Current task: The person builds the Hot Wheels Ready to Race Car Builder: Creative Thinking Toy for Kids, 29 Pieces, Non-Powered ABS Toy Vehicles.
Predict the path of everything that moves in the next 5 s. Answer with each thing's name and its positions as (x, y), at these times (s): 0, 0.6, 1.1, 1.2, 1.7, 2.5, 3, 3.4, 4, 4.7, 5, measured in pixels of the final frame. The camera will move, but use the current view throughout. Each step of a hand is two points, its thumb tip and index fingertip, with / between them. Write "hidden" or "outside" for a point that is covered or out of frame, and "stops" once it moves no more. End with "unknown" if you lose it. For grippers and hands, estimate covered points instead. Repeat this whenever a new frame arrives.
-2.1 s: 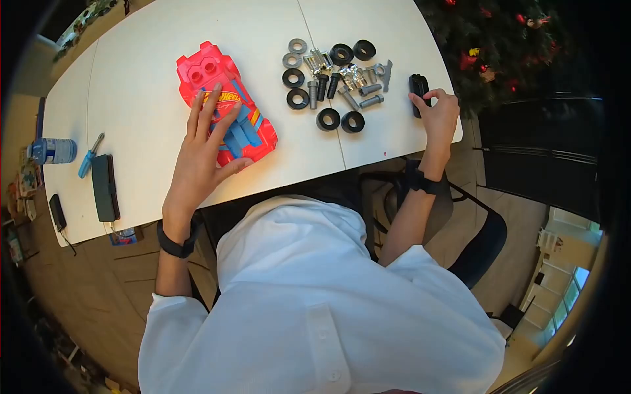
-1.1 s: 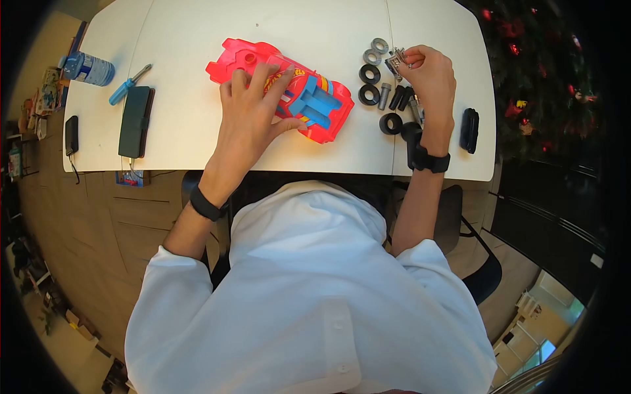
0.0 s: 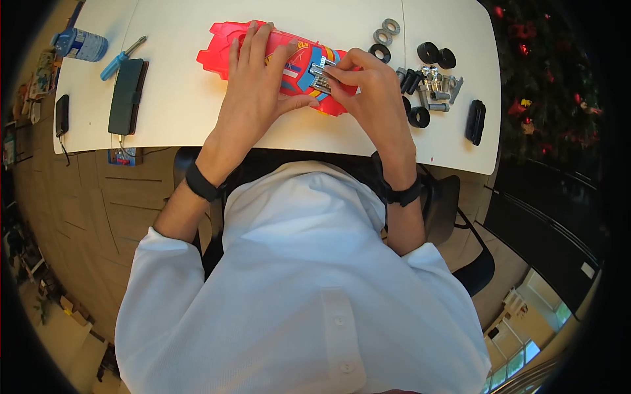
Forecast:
red Hot Wheels car body: (278, 67) (288, 68) (290, 66) (288, 67) (305, 68) (305, 68) (305, 68) (305, 68) (305, 68) (311, 68) (313, 67)
chrome engine with exhaust pipes: (324, 78) (361, 78) stops
chrome engine with two holes: (432, 79) (434, 77) (430, 73) (436, 69) (302, 79) (256, 53) (273, 55) stops
gray plastic bolt: (441, 96) (441, 96) (441, 96) (441, 96) (441, 96) (441, 96) (445, 87) (449, 79) (280, 55) (274, 45) (272, 41)
gray plastic bolt: (439, 106) (439, 106) (439, 106) (439, 106) (439, 106) (439, 106) (438, 95) (459, 94) (339, 60) (328, 64) (329, 65)
left hand: (315, 97)/(293, 43) (313, 94)/(295, 44) (315, 95)/(297, 41) (316, 96)/(296, 43) (309, 105)/(317, 81) (247, 63)/(268, 37) (270, 54)/(275, 25) (307, 76)/(315, 40) (280, 62)/(277, 41) (281, 46)/(283, 33) (266, 42)/(275, 33)
right hand: (332, 80)/(330, 72) (435, 73)/(439, 69) (427, 80)/(431, 79) (433, 78)/(437, 77) (318, 101)/(318, 93) (445, 105)/(449, 92) (436, 96)/(440, 85) (441, 86)/(451, 67) (337, 66)/(332, 47) (301, 70)/(300, 41) (301, 69)/(302, 38)

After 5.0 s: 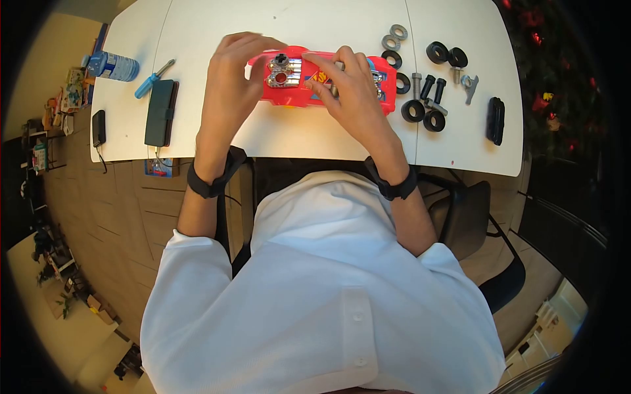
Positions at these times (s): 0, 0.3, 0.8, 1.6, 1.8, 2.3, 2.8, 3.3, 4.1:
gray plastic bolt: (281, 60) (281, 60) (280, 61) (305, 39) (311, 34) stops
gray plastic bolt: (337, 77) (336, 78) (337, 77) (312, 85) (274, 66) (272, 69) (277, 72) stops
left hand: (276, 61)/(283, 52) (283, 64)/(291, 51) (273, 62)/(280, 51) (313, 95)/(325, 64) (284, 73)/(284, 58) (277, 76)/(274, 56) (265, 74)/(281, 80) (275, 75)/(288, 62) (284, 73)/(282, 63)
right hand: (312, 82)/(309, 54) (312, 85)/(307, 56) (312, 84)/(307, 56) (311, 88)/(329, 33) (323, 84)/(338, 43) (326, 91)/(338, 53) (323, 91)/(338, 56) (320, 90)/(341, 54) (317, 91)/(343, 55)

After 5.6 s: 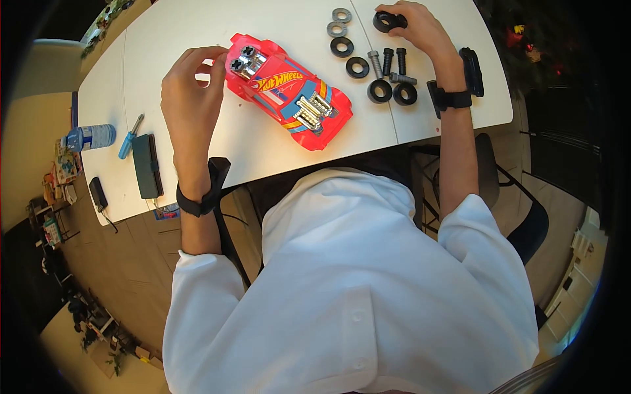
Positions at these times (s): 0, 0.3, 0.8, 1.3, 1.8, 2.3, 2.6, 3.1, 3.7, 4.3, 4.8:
wide black wheel: (385, 21) (383, 12) (441, 24) (471, 60) (436, 48) (498, 97) (475, 122) (473, 114) (473, 110) (357, 84) (334, 53)
wide black wheel: (407, 27) (407, 27) (407, 27) (407, 27) (407, 27) (450, 91) (468, 132) (468, 120) (462, 113) (212, 96) (218, 95)
wide black wheel: (405, 94) (405, 94) (405, 94) (405, 127) (401, 101) stops
black plastic bolt: (401, 61) (401, 61) (401, 61) (401, 61) (401, 61) (401, 61) (447, 112) (427, 100) stops
left hand: (223, 53)/(224, 48) (239, 64)/(239, 56) (271, 82)/(275, 66) (381, 177)/(415, 151) (387, 163)/(420, 131) (402, 169)/(431, 144) (416, 164)/(444, 145) (409, 150)/(438, 129) (401, 145)/(424, 114) (223, 98)/(208, 103) (222, 97)/(214, 89)
right hand: (391, 32)/(385, 11) (390, 26)/(385, 4) (439, 38)/(443, 14) (462, 65)/(470, 60) (428, 53)/(428, 35) (479, 103)/(488, 93) (463, 137)/(467, 126) (462, 126)/(468, 116) (454, 120)/(460, 105) (335, 107)/(335, 73) (325, 72)/(307, 46)

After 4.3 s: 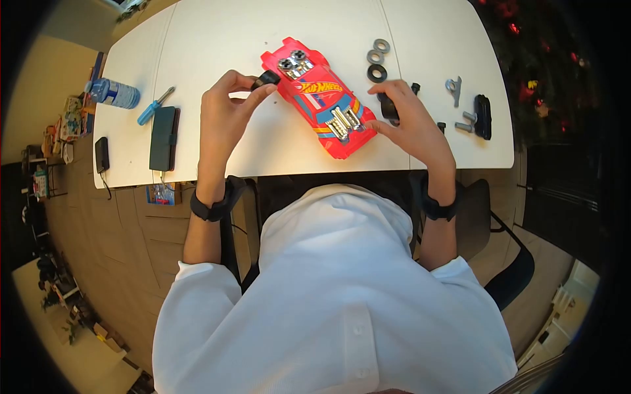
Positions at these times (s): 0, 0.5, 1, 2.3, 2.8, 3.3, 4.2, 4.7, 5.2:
wide black wheel: (388, 106) (372, 76) (344, 62) hidden hidden hidden hidden hidden hidden
thin black ring wheel: (377, 73) (377, 73) (377, 73) (377, 73) (377, 73) (378, 73) (302, 62) (259, 61) (269, 69)
thin black ring wheel: (389, 94) (389, 94) (389, 94) (389, 94) (389, 94) (389, 94) (377, 83) (370, 77) (353, 63)
left hand: (271, 88)/(255, 88) (262, 90)/(256, 81) (274, 83)/(272, 76) (298, 80)/(273, 56) (337, 97)/(338, 65) (331, 93)/(333, 67) (317, 86)/(333, 66) (266, 62)/(258, 43) (268, 67)/(265, 75)
right hand: (368, 122)/(374, 92) (362, 90)/(352, 64) (345, 71)/(336, 50) (355, 91)/(354, 49) (455, 108)/(455, 101) (401, 78)/(396, 72) (339, 75)/(338, 64) (376, 79)/(372, 70) (360, 70)/(360, 47)

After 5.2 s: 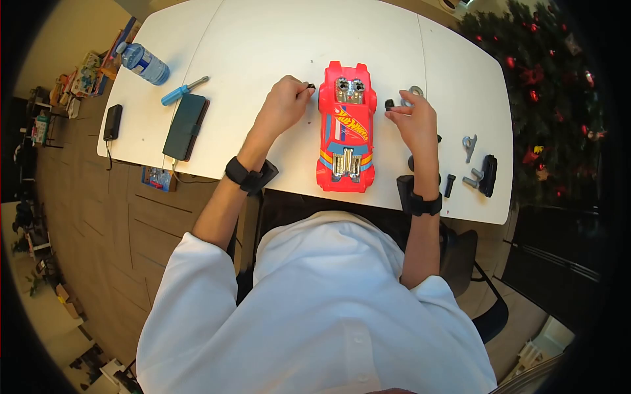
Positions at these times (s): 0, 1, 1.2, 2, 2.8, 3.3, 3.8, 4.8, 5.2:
thin black ring wheel: (310, 88) (321, 95) (321, 96) hidden (324, 95) (324, 95) (324, 95) hidden hidden
black plastic bolt: (435, 144) (435, 144) (435, 144) (435, 144) (435, 144) (435, 144) (446, 132) (313, 97) (305, 91)
black plastic bolt: (450, 185) (450, 185) (450, 185) (450, 185) hidden hidden hidden (401, 117) (405, 112)
left hand: (311, 87)/(305, 93) (318, 102)/(321, 85) (317, 101)/(323, 84) (317, 101)/(322, 86) (311, 89)/(317, 64) (320, 86)/(327, 74) (314, 84)/(328, 73) (317, 102)/(323, 84) (299, 87)/(306, 81)
right hand: (394, 112)/(399, 91) (385, 108)/(381, 89) (381, 108)/(378, 91) (378, 113)/(379, 96) (445, 154)/(455, 142) (456, 146)/(457, 137) (444, 130)/(453, 122) (388, 114)/(386, 96) (395, 112)/(404, 105)

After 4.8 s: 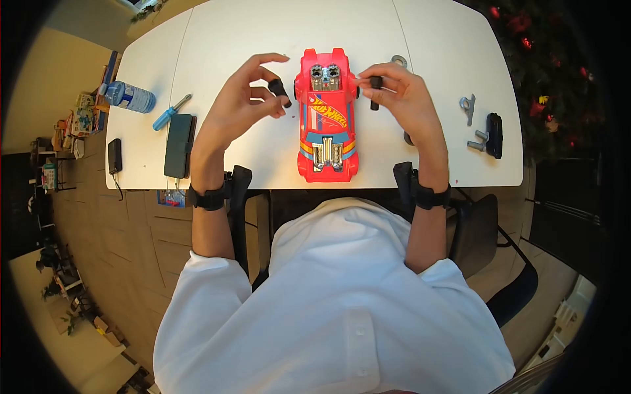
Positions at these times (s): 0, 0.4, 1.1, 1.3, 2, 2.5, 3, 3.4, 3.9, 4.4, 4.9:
black plastic bolt: (280, 93) (279, 87) (291, 90) (293, 91) (293, 91) (292, 94) (293, 94) (292, 95) (294, 97) (293, 96) hidden
black plastic bolt: (376, 92) (384, 85) (366, 90) (364, 92) (361, 94) (358, 93) (356, 92) (356, 94) (357, 95) (364, 90) (364, 90)
left hand: (285, 97)/(288, 77) (273, 85)/(279, 76) (288, 89)/(292, 85) (288, 87)/(292, 81) (287, 100)/(287, 90) (289, 87)/(292, 88) (285, 93)/(288, 90) (287, 86)/(290, 89) (290, 93)/(293, 92) (288, 92)/(287, 77) (339, 138)/(356, 87)
right hand: (364, 91)/(358, 73) (376, 87)/(383, 77) (368, 88)/(364, 78) (366, 92)/(362, 83) (366, 82)/(361, 76) (359, 91)/(357, 80) (359, 89)/(357, 83) (361, 92)/(357, 87) (359, 92)/(357, 89) (369, 94)/(368, 85) (426, 153)/(441, 137)

